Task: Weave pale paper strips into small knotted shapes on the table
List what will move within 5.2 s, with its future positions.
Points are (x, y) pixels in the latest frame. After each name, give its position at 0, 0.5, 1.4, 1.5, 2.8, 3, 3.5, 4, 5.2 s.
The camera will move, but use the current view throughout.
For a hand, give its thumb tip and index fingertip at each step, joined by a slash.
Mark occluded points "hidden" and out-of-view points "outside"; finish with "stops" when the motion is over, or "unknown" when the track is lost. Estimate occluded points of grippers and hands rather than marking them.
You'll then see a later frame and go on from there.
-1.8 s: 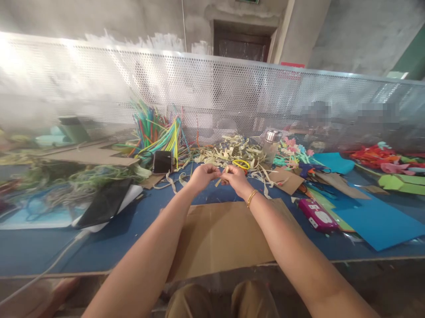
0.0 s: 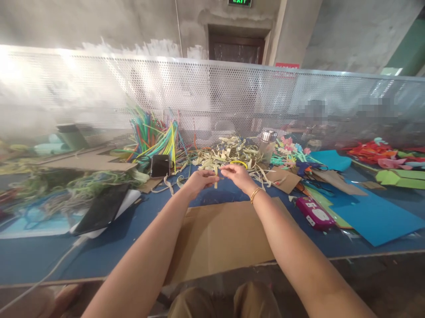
left hand: (221, 179)/(217, 178) (223, 181)/(221, 182) (217, 174)/(215, 170) (217, 173)/(215, 170) (217, 169)/(214, 174) (217, 169)/(214, 175) (220, 174)/(221, 175) unknown
right hand: (221, 173)/(219, 172) (219, 173)/(220, 177) (213, 176)/(216, 184) (214, 176)/(216, 185) (220, 174)/(220, 170) (218, 174)/(218, 169) (219, 171)/(221, 173) (218, 172)/(220, 173) (221, 173)/(227, 181)

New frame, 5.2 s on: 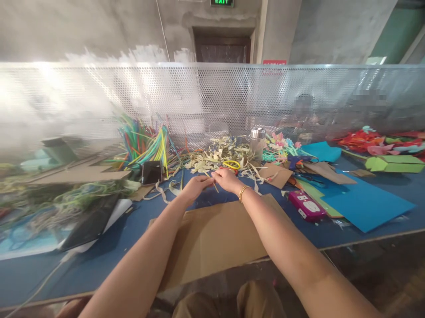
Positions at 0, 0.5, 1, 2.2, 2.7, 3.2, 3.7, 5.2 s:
knotted pale paper star: (214, 182) (213, 179) (213, 181) (213, 176) (215, 175) (220, 171) (221, 169) (215, 180)
right hand: (212, 174)/(219, 181) (211, 169)/(219, 181) (211, 173)/(218, 184) (213, 170)/(215, 174) (213, 169)/(218, 175) (220, 164)/(223, 170) (222, 161)/(227, 168) (213, 173)/(217, 178)

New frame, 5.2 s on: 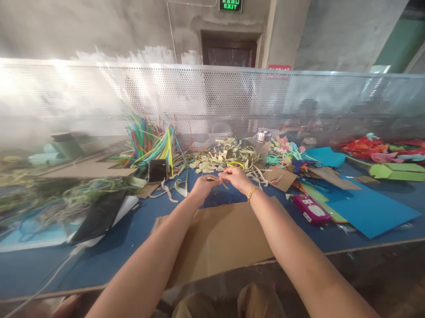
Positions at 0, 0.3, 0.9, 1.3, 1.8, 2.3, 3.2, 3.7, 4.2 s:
knotted pale paper star: (221, 181) (222, 180) (218, 180) (218, 188) (213, 191) stops
long narrow pale paper strip: hidden hidden hidden hidden hidden hidden (211, 165) (192, 168) (202, 172)
left hand: (225, 181)/(220, 181) (222, 179)/(220, 182) (219, 179)/(216, 180) (222, 186)/(217, 187) (216, 185)/(212, 184) (218, 187)/(219, 186) unknown
right hand: (219, 174)/(222, 180) (218, 173)/(221, 178) (225, 174)/(223, 180) (224, 182)/(227, 187) (218, 175)/(219, 178) (200, 161)/(200, 161) (211, 167)/(214, 170) (209, 178)/(206, 168) (243, 167)/(240, 166)

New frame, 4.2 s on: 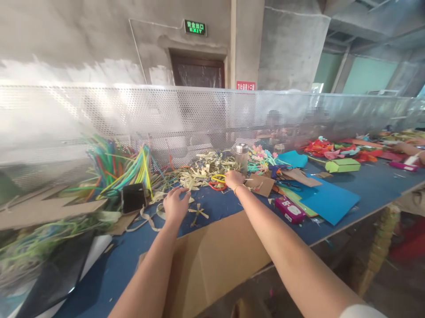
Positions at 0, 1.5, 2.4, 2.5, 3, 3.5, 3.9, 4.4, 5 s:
long narrow pale paper strip: (187, 191) (200, 196) (199, 186) (198, 188) (205, 184) (211, 187) (192, 190) (193, 191) (194, 185)
left hand: (188, 191)/(187, 190) (182, 185)/(183, 186) (187, 185)/(187, 187) (186, 184)/(187, 187) (187, 185)/(187, 187) (191, 186)/(191, 188) (191, 185)/(194, 190) (187, 185)/(187, 187) (174, 184)/(174, 184)
right hand: (227, 179)/(224, 178) (207, 193)/(210, 190) (213, 189)/(211, 190) (211, 194)/(208, 197) (223, 182)/(220, 181) (219, 178)/(217, 170) (200, 193)/(190, 190) (205, 194)/(195, 196) (215, 187)/(209, 190)

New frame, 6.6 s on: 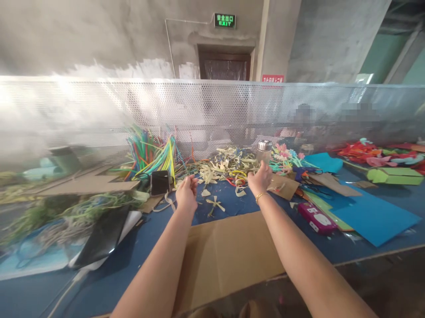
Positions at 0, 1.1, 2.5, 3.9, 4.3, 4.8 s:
wide pale paper strip: hidden (227, 150) (215, 160) (226, 180) (227, 180) (230, 178)
left hand: (191, 177)/(194, 177) (201, 175)/(205, 178) (208, 177)/(208, 178) (220, 189)/(220, 183) (218, 192)/(220, 188) (214, 201)/(220, 197)
right hand: (254, 173)/(262, 162) (235, 146)/(231, 143) (219, 159)/(219, 160) (232, 179)/(227, 177) (232, 179)/(227, 178) (250, 173)/(248, 173)

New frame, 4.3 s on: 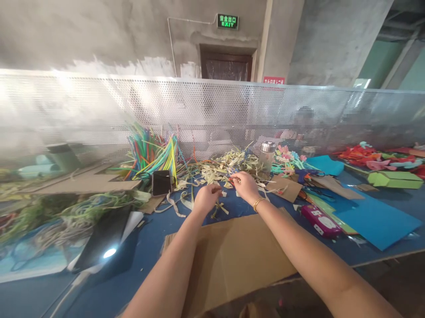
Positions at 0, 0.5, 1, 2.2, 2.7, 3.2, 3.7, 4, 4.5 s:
wide pale paper strip: (230, 181) (233, 179) (236, 178) (218, 184) (213, 184) (214, 184) (216, 182) stops
left hand: (221, 193)/(223, 189) (216, 202)/(223, 198) (212, 194)/(213, 195) (215, 181)/(212, 185) (204, 176)/(199, 183) (220, 186)/(216, 184) (210, 178)/(208, 181) (205, 175)/(203, 182) (203, 174)/(203, 180)
right hand: (235, 180)/(230, 179) (253, 174)/(250, 175) (240, 179)/(237, 180) (222, 186)/(222, 185) (223, 186)/(218, 189) (225, 186)/(217, 186) (223, 185)/(222, 179) (224, 183)/(225, 181) (226, 181)/(226, 179)

